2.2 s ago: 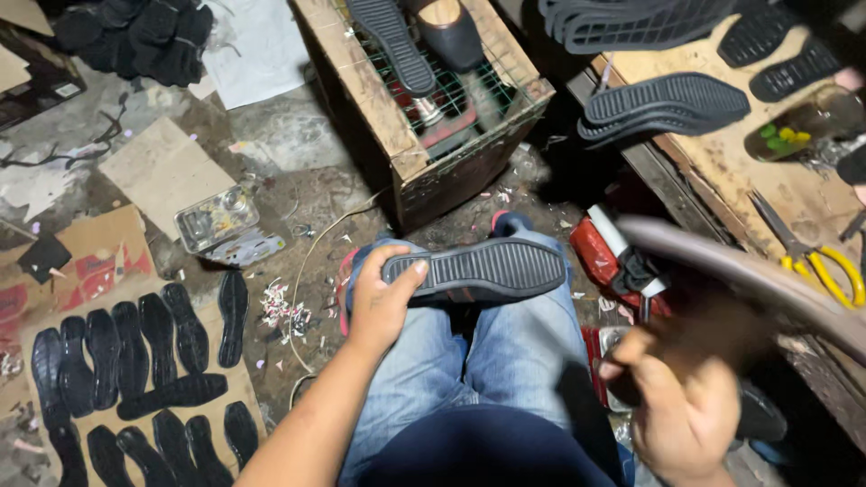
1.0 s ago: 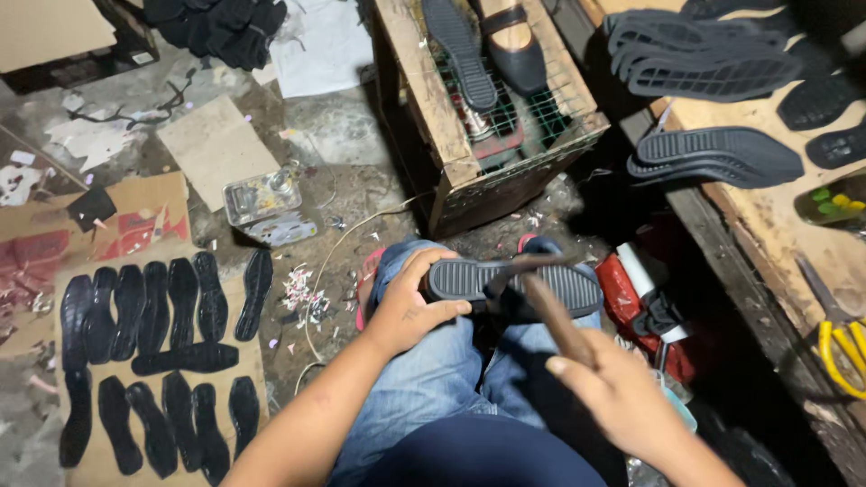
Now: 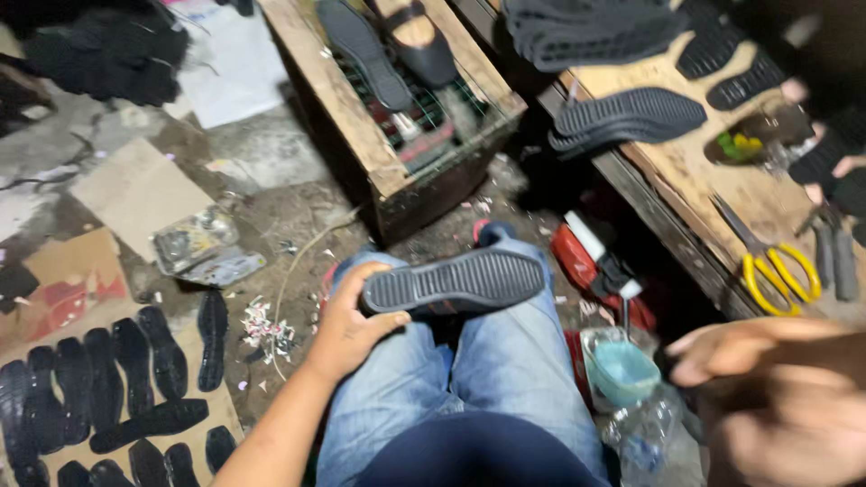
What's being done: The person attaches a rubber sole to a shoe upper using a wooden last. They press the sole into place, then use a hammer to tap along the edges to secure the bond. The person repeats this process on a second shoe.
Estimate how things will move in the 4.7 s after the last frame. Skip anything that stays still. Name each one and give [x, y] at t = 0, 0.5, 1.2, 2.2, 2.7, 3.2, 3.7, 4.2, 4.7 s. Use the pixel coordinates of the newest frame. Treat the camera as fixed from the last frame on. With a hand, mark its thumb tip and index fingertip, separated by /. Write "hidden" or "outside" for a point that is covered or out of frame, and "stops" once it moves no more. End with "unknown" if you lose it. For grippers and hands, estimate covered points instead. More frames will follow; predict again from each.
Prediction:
black strap shoe on a wooden last: [453, 284] [454, 286] [451, 283] [419, 319] [399, 331] [388, 325] [394, 334] [388, 326] [406, 334]
cobbler's hammer with wooden handle: [812, 386] [833, 404] [735, 312] [672, 328] [491, 301] [446, 266] [486, 302] [452, 255] [486, 278]
left hand: [408, 322]/[390, 276] [405, 319]/[391, 271] [405, 313]/[389, 264] [381, 294]/[370, 247] [376, 268]/[376, 251] [379, 263]/[374, 247] [381, 271]/[377, 253] [383, 267]/[376, 251] [395, 269]/[387, 255]
right hand: [708, 375]/[697, 345] [725, 418]/[697, 380] [613, 382]/[601, 371] [646, 336]/[633, 311] [469, 316]/[476, 334] [424, 305]/[456, 297] [462, 312]/[466, 312] [428, 271]/[444, 286] [451, 298]/[472, 295]

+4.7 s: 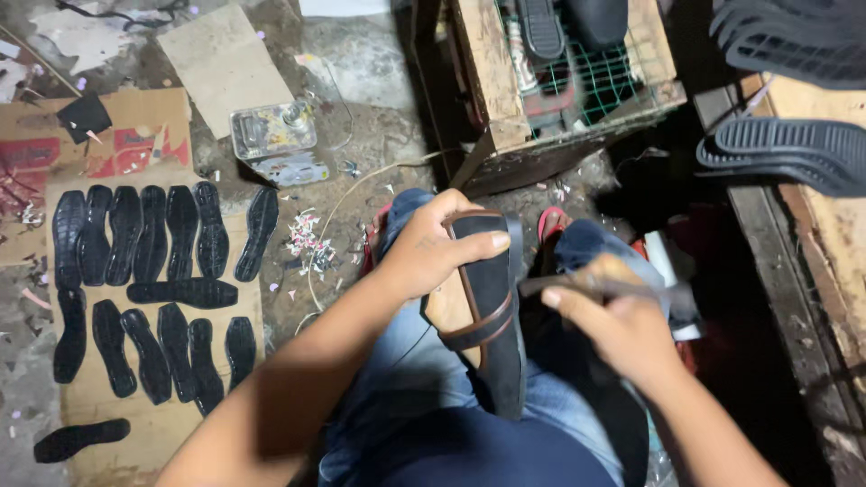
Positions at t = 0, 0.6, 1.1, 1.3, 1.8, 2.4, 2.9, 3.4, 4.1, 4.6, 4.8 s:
black strap shoe on a wooden last: [484, 311] [478, 301] [479, 292] [483, 294] [515, 299] [437, 329] [444, 245] [453, 236] [498, 254] [565, 313] [561, 323]
cobbler's hammer with wooden handle: [595, 285] [590, 247] [580, 225] [602, 217] [644, 318] [576, 412] [551, 350] [544, 329] [562, 392] [621, 423] [615, 428]
left hand: [498, 240]/[489, 221] [495, 233]/[496, 220] [492, 231]/[490, 221] [502, 235]/[498, 210] [530, 346]/[511, 255] [430, 348]/[448, 306] [446, 283]/[418, 239] [441, 281]/[427, 222] [459, 299]/[466, 226] [536, 339]/[541, 294] [543, 349]/[557, 316]
right hand: [547, 292]/[570, 296] [525, 262]/[554, 268] [529, 221]/[552, 231] [540, 226]/[561, 235] [611, 306]/[608, 314] [511, 427]/[541, 415] [496, 354]/[521, 357] [493, 326]/[508, 333] [494, 379]/[528, 378] [575, 384]/[599, 389] [577, 384]/[597, 387]

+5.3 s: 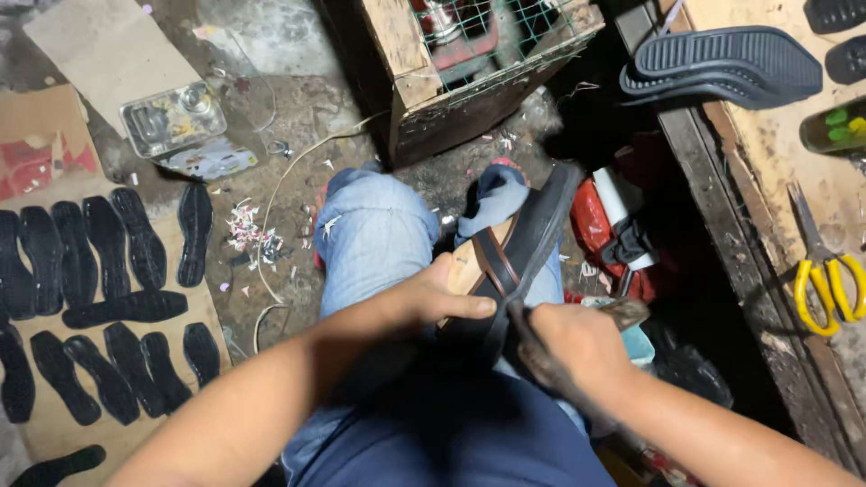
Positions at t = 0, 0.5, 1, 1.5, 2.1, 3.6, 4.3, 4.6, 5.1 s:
black strap shoe on a wooden last: [511, 257] [512, 272] [509, 263] [510, 259] [499, 249] [396, 277] [399, 284] [389, 287] [399, 281]
cobbler's hammer with wooden handle: [555, 358] [592, 339] [580, 331] [550, 375] [554, 375] [460, 359] [502, 287] [476, 256] [517, 267]
left hand: [489, 312]/[513, 254] [495, 323]/[471, 270] [495, 313]/[469, 262] [486, 313]/[467, 257] [482, 288]/[467, 246] [369, 182]/[385, 161] [369, 177]/[398, 175] [377, 184]/[396, 181] [385, 179]/[395, 189]
right hand: [525, 341]/[547, 335] [535, 345]/[562, 345] [523, 327]/[551, 336] [501, 352]/[535, 358] [500, 354]/[532, 358] [438, 374]/[472, 343] [457, 309]/[485, 306] [425, 309]/[460, 291] [455, 273]/[483, 279]

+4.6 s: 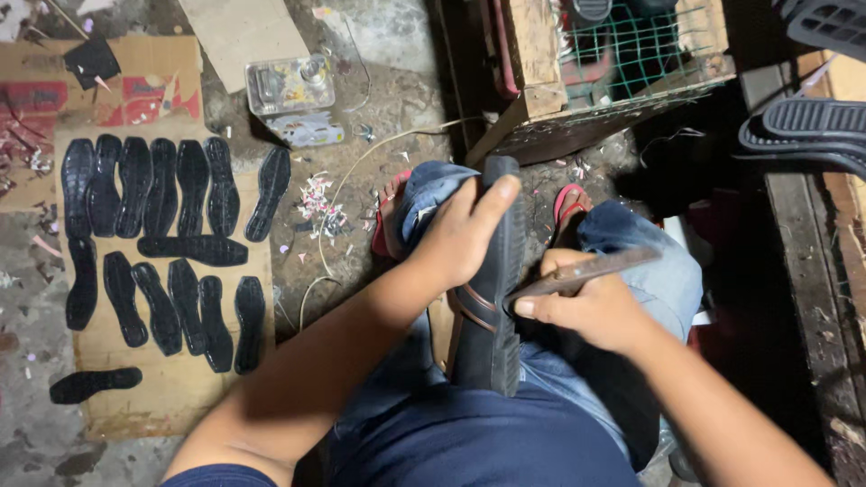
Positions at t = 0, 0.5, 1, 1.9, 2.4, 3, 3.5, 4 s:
black strap shoe on a wooden last: [484, 284] [493, 280] [492, 279] [511, 274] [534, 308] [546, 271] [552, 228] [530, 283]
cobbler's hammer with wooden handle: [579, 273] [624, 293] [592, 262] [663, 265] [673, 324] [662, 353] [733, 279] [638, 348]
left hand: [506, 183]/[509, 185] [513, 180]/[503, 192] [502, 167]/[496, 183] [534, 320]/[500, 169] [540, 387]/[520, 236] [519, 317]/[557, 212] [537, 275]/[559, 156] [542, 364]/[470, 261]
right hand: [515, 314]/[553, 304] [558, 285]/[582, 298] [547, 251]/[568, 266] [606, 273]/[619, 282] [603, 306]/[641, 325] [617, 324]/[631, 340] [620, 278]/[649, 291] [539, 351]/[601, 321]

